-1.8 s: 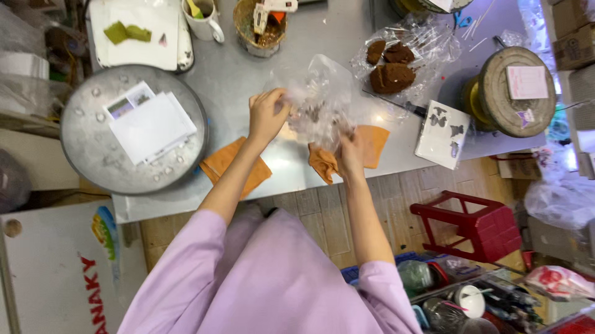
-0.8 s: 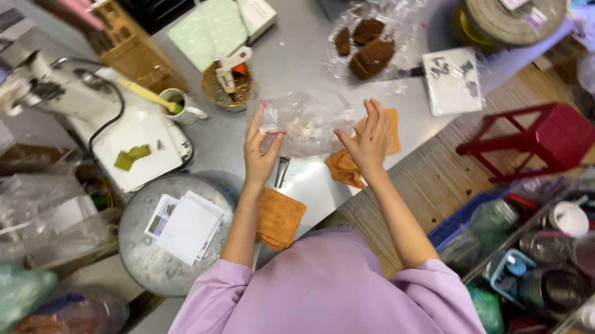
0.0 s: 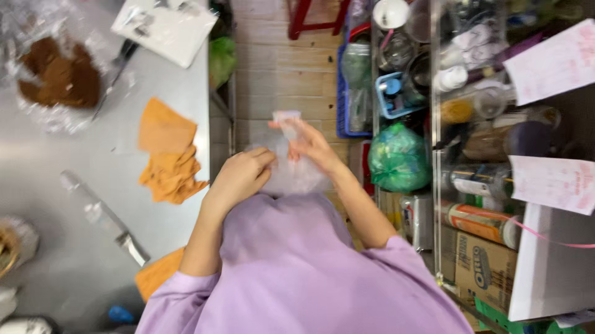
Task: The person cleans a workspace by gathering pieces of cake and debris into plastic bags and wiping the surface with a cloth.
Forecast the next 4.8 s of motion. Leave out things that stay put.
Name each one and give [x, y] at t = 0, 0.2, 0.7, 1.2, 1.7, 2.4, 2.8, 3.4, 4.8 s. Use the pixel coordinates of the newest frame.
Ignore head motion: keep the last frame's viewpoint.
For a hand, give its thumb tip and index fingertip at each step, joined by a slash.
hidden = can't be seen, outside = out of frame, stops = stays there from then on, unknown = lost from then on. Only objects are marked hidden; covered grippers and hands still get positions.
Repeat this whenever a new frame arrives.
clear plastic bag: [290, 162] [321, 167] [324, 150] [293, 137] [274, 74] [290, 62] outside outside outside
white packet of silver butterflies: [165, 26] [165, 26] [165, 26] [165, 26] [165, 26] [165, 26] [165, 26] [198, 8] outside
left hand: [268, 174]/[273, 169] [323, 172]/[330, 162] [313, 146]/[324, 136] [295, 125]/[293, 132] [241, 57]/[244, 59] [296, 76]/[292, 48] outside outside outside
right hand: [290, 153]/[279, 121] [312, 189]/[302, 154] [345, 136]/[332, 135] [295, 132]/[302, 132] [268, 142]/[278, 141] [301, 67]/[310, 62] outside outside outside

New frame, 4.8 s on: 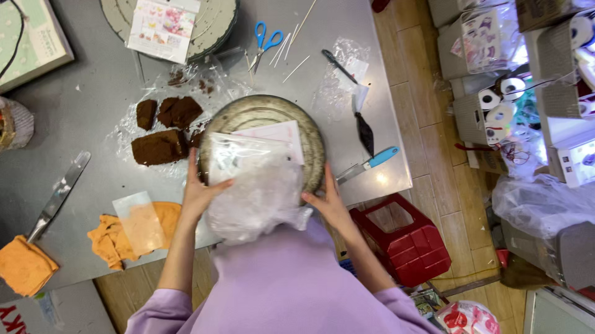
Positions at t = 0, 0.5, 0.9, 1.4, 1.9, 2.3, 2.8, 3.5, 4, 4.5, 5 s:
clear plastic bag: [258, 199] [235, 207] [231, 201] [231, 201] [231, 198] [230, 198] [230, 199] [229, 200] [231, 199] [240, 196] [317, 93]
white packet of silver butterflies: [246, 160] [217, 161] [209, 155] [210, 154] [208, 151] [204, 151] [203, 151] [210, 157] [211, 155] [211, 159] [256, 115]
worn brownish cake turntable: [262, 150] [236, 156] [235, 156] [236, 156] [235, 154] [236, 154] [237, 155] [234, 156] [235, 155] [237, 153] [293, 72]
bunch of thin sticks: [290, 48] [293, 42] [313, 38] [326, 17] [288, 49] [265, 81] [248, 57] [380, 59] [354, 31] [324, 51] [426, 94]
clear wrapper with white label: [342, 82] [342, 82] [342, 82] [342, 82] [342, 82] [342, 82] [342, 82] [342, 82] [325, 57] [299, 79] [433, 65]
black pen: [339, 67] [339, 67] [339, 67] [339, 67] [339, 67] [339, 67] [339, 67] [339, 67] [272, 43] [256, 45] hidden
left hand: [233, 183]/[190, 145] [200, 176]/[167, 163] [193, 170]/[165, 162] [194, 170]/[167, 162] [194, 165]/[165, 157] [190, 164]/[164, 155] [192, 164]/[166, 155] [192, 165]/[163, 156] [193, 164]/[163, 156] [193, 170]/[164, 162] [254, 121]/[230, 115]
right hand: [304, 194]/[327, 163] [298, 69]/[281, 52] [295, 65]/[295, 61] [311, 16]/[329, 13] [279, 44]/[284, 47] [260, 86]/[267, 80] [239, 62]/[249, 61] [360, 63]/[373, 71] [339, 52]/[346, 56] [310, 75]/[317, 77] [439, 46]/[434, 64]

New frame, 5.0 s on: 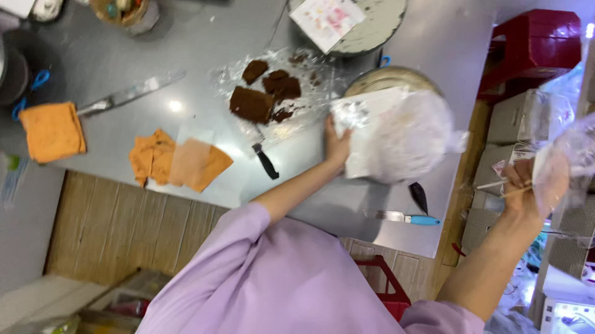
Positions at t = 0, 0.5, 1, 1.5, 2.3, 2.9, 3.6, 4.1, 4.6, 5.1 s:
clear plastic bag: [411, 136] [431, 134] [431, 134] hidden hidden hidden hidden hidden [425, 134] [201, 93]
worn brownish cake turntable: [394, 109] [398, 123] stops
bunch of thin sticks: [507, 187] [313, 153] [140, 122] [46, 135] outside outside [23, 228] [258, 247] [487, 151] [277, 164]
clear wrapper with white label: [558, 167] [346, 212] [49, 180] outside outside outside outside [229, 224] [441, 141] [244, 151]
left hand: [350, 129]/[330, 112] [258, 150]/[256, 141] [66, 177]/[64, 147] [9, 202]/outside outside outside outside [60, 191]/[75, 178] [151, 177]/[161, 168] [108, 135]/[101, 107]
right hand: [558, 156]/[544, 167] [372, 181]/[369, 175] [136, 150]/[140, 145] [50, 157]/[57, 157] outside outside [28, 207]/[29, 211] [260, 227]/[274, 215] [458, 144]/[460, 149] [211, 128]/[217, 120]

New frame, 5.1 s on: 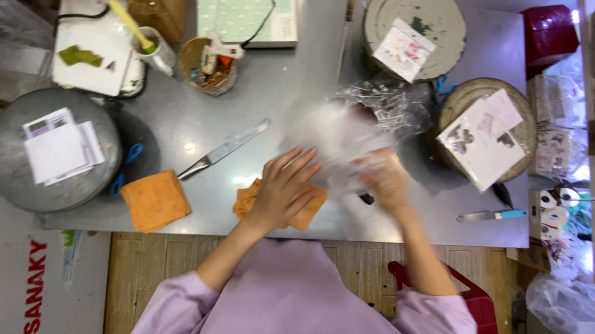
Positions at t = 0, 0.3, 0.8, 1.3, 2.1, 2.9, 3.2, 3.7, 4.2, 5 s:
clear plastic bag: [335, 139] [264, 204] [247, 177] [181, 151] [171, 159] stops
bunch of thin sticks: [428, 190] [324, 215] [326, 251] [243, 164] [194, 163] hidden hidden hidden hidden hidden
clear wrapper with white label: [398, 184] [297, 209] [299, 221] [212, 146] [185, 153] hidden hidden hidden hidden hidden
chocolate cake pieces on plastic wrap: [377, 113] [377, 113] [377, 113] [377, 113] [377, 113] [349, 126] [354, 125] [289, 173] outside outside
left hand: [308, 195]/[310, 172] [252, 205]/[253, 197] [214, 179]/[216, 169] [167, 170]/[155, 126] [163, 149]/[104, 117] [318, 145]/[318, 149] [322, 146]/[323, 137] [268, 197]/[270, 199] outside outside
right hand: [370, 170]/[367, 161] [304, 206]/[300, 199] [313, 226]/[315, 200] [223, 147]/[224, 139] [231, 166]/[224, 142] [399, 126]/[401, 125] [403, 133]/[405, 130] [369, 163]/[370, 160] [89, 264]/[84, 263] outside

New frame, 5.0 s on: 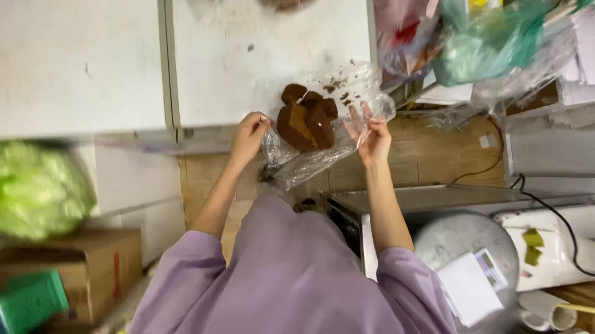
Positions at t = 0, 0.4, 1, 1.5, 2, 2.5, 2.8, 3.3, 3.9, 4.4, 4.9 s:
chocolate cake pieces on plastic wrap: [308, 118] [318, 5] [377, 95] hidden hidden hidden hidden hidden hidden hidden hidden
left hand: [266, 118]/[267, 121] [274, 29]/[266, 13] [378, 249]/[396, 254] outside outside outside outside outside outside outside outside
right hand: [373, 120]/[375, 118] [366, 90]/[372, 84] [318, 278]/[318, 274] outside outside outside outside outside outside outside outside

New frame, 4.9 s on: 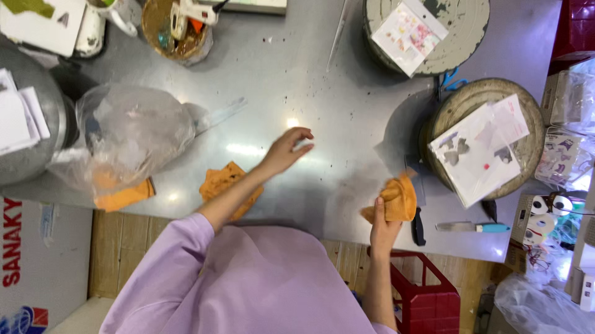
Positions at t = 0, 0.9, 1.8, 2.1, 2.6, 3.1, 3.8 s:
orange cloth: [394, 199] [343, 19] [324, 9] [295, 75] [295, 126] [370, 102] [371, 194]
long wooden-handled bread knife: [338, 32] outside [273, 8] [237, 20] [240, 47] [264, 11] [259, 44]
left hand: [313, 146]/[312, 136] [314, 1]/[308, 5] [269, 34]/[263, 48] [237, 58]/[230, 73] [242, 82]/[237, 95] [265, 31]/[253, 15] [256, 195]/[233, 168]
right hand: [374, 202]/[380, 197] [336, 22]/outside [305, 10]/outside [282, 69]/[277, 54] [277, 133]/[278, 135] [373, 96]/[374, 89] [393, 190]/[391, 184]

